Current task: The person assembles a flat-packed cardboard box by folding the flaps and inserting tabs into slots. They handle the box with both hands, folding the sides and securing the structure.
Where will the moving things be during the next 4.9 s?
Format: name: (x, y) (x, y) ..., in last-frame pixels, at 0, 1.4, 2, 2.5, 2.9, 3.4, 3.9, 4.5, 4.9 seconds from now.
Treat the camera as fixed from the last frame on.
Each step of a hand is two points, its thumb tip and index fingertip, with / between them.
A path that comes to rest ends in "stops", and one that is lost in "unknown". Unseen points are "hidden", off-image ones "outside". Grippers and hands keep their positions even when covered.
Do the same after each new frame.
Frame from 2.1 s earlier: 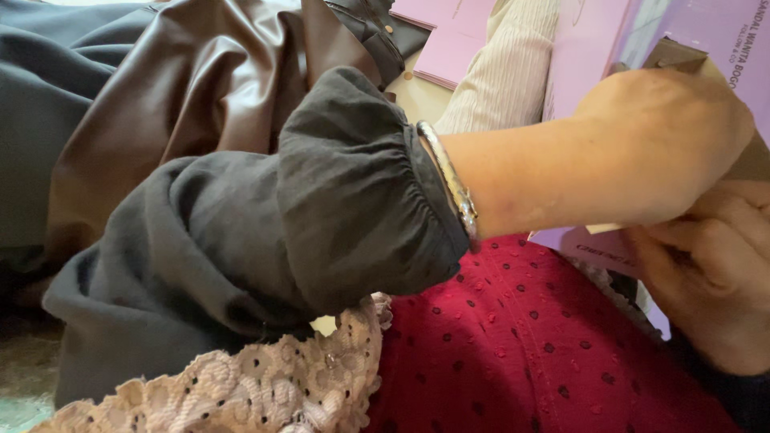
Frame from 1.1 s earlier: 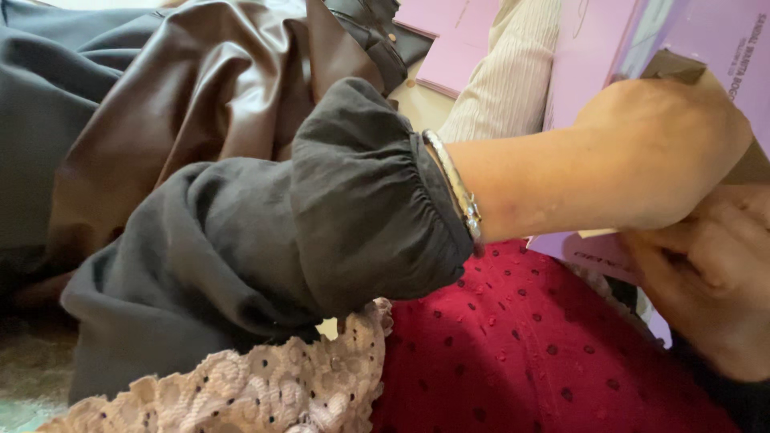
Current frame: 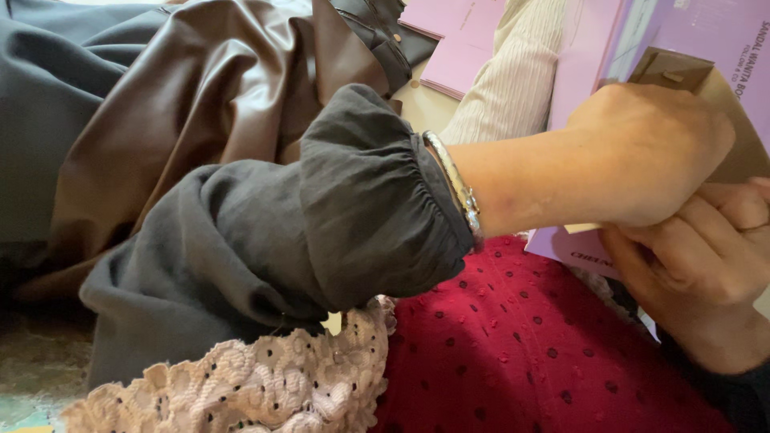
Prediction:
purple cardboard shoe box: (656, 90) (635, 99) (646, 71) (668, 71) (635, 102) (614, 134) (613, 144) (639, 170) (644, 168)
left hand: (653, 186)/(663, 173) (629, 189)/(640, 177) (606, 240)/(603, 230) (609, 267)/(620, 254) (629, 267)/(646, 255) (615, 248)/(655, 222) (607, 294)/(628, 283) (592, 282)/(610, 278) (591, 281)/(605, 283)
right hand: (612, 210)/(624, 225) (608, 208)/(608, 215) (601, 243)/(626, 231) (618, 259)/(648, 254) (627, 245)/(651, 237) (604, 227)/(612, 211) (607, 250)/(601, 230) (599, 275)/(584, 251) (599, 268)/(583, 257)

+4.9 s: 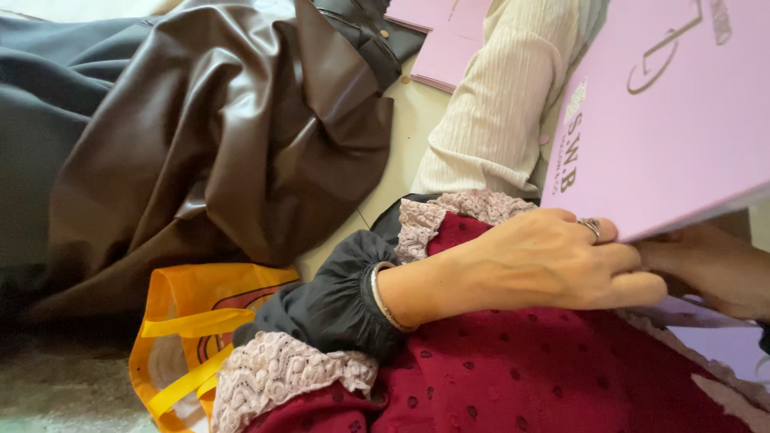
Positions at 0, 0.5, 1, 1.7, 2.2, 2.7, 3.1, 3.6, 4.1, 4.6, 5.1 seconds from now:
purple cardboard shoe box: (668, 144) (661, 144) (668, 146) (657, 118) (651, 117) (639, 89) (537, 82) (552, 89) (508, 103) (511, 113) (624, 108)
left hand: (616, 274)/(632, 276) (634, 289)/(653, 284) (628, 292)/(646, 296) (610, 252)/(616, 253) (573, 258)/(596, 247) (486, 210)/(524, 203) (421, 142)/(435, 118) (385, 127)/(388, 115) (500, 215)/(496, 152) (502, 237)/(495, 198) (491, 174)/(512, 122)
right hand: (618, 257)/(600, 245) (619, 253)/(602, 251) (628, 253)/(613, 253) (620, 273)/(608, 226) (584, 262)/(587, 205) (747, 113)/outside (686, 100)/(697, 78) (658, 216)/(738, 185) (618, 240)/(667, 174) (697, 168)/(727, 127) (721, 208)/outside

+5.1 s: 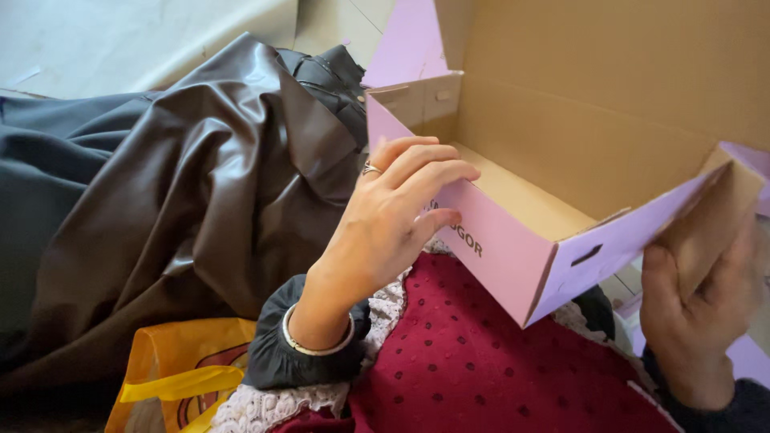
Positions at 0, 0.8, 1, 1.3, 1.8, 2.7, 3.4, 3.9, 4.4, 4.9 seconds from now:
purple cardboard shoe box: (559, 162) (675, 171) (689, 162) (704, 169) (683, 194) (640, 194) (534, 86) (471, 79) (476, 96) (487, 100)
left hand: (452, 222)/(464, 178) (565, 205)/(586, 103) (663, 222)/(688, 120) (671, 227)/(656, 166) (663, 274)/(641, 222) (639, 326)/(632, 273) (554, 190)/(543, 177) (526, 184)/(523, 140) (540, 178)/(527, 171) (528, 175)/(525, 168)
right hand: (659, 245)/(729, 200) (609, 303)/(652, 265) (623, 304)/(711, 231) (647, 310)/outside (641, 333)/(762, 246) (663, 329)/(726, 272) (574, 187)/(590, 170) (523, 183)/(548, 153) (537, 181)/(540, 169) (535, 176)/(541, 159)

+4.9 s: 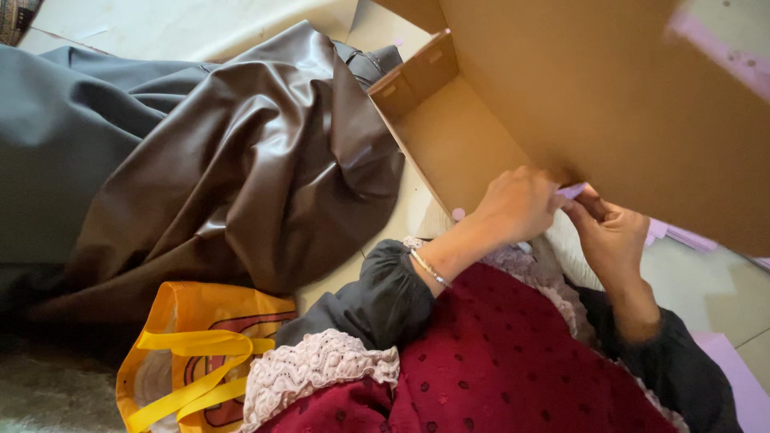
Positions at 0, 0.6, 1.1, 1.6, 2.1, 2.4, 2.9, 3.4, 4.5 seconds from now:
purple cardboard shoe box: (529, 120) (532, 124) (516, 131) (504, 147) (516, 153) (522, 160) (516, 161) (524, 158) (520, 154)
left hand: (558, 199)/(557, 191) (586, 204)/(568, 210) (561, 199)/(555, 205) (562, 205)/(553, 212) (567, 210)/(558, 223) (571, 215)/(560, 225) (567, 213)/(568, 207) (570, 229)/(572, 228) (571, 207)/(575, 211)
right hand: (565, 201)/(574, 185) (581, 224)/(571, 224) (573, 224)/(570, 217) (584, 238)/(581, 240) (579, 244)/(583, 240) (581, 251)/(581, 244) (580, 249)/(584, 249) (584, 264)/(584, 252) (582, 249)/(586, 246)

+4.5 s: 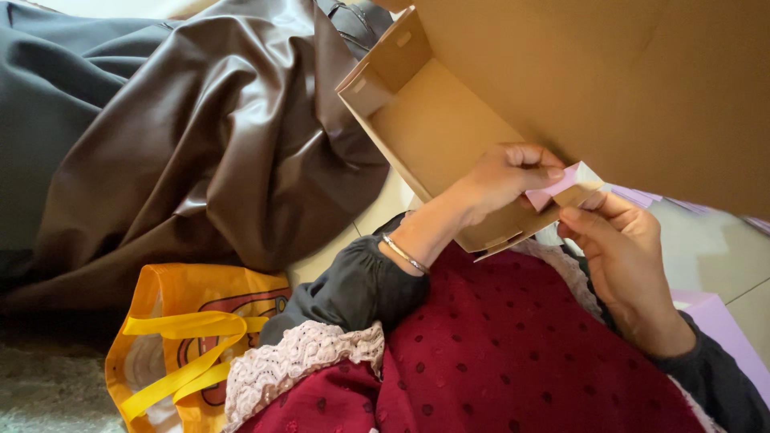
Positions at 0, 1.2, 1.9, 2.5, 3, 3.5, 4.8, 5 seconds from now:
purple cardboard shoe box: (511, 114) (510, 106) (510, 97) (499, 70) (496, 56) (513, 75) (549, 87) (532, 84)
left hand: (563, 170)/(567, 173) (553, 164)/(560, 165) (560, 162)/(562, 163) (575, 190)/(568, 152) (555, 187)/(562, 169) (571, 191)/(569, 186) (547, 225)/(542, 226) (545, 222)/(539, 224)
right hand: (573, 213)/(577, 210) (571, 203)/(571, 205) (579, 196)/(570, 188) (568, 172)/(588, 138) (575, 179)/(584, 169) (592, 206)/(587, 203) (542, 200)/(529, 195) (545, 202)/(528, 194)

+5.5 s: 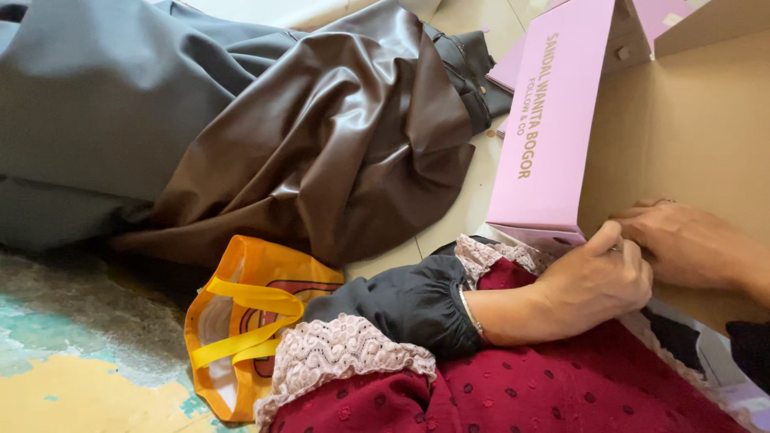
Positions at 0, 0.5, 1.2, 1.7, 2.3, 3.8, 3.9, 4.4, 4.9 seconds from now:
purple cardboard shoe box: (626, 144) (633, 126) (629, 115) (568, 112) (639, 125) (677, 140) (670, 138) (659, 146) (647, 154)
left hand: (625, 272)/(608, 268) (639, 223)/(631, 225) (621, 201)/(625, 183) (603, 206)/(613, 183) (604, 219)/(634, 198) (538, 159)/(525, 104) (533, 153)/(523, 106) (527, 171)/(518, 121) (503, 148)/(502, 121)
right hand: (635, 257)/(621, 238) (656, 217)/(643, 206) (666, 252)/(642, 222) (640, 257)/(658, 223) (626, 243)/(652, 215) outside outside/(769, 250) outside/(737, 263) outside/(727, 240)

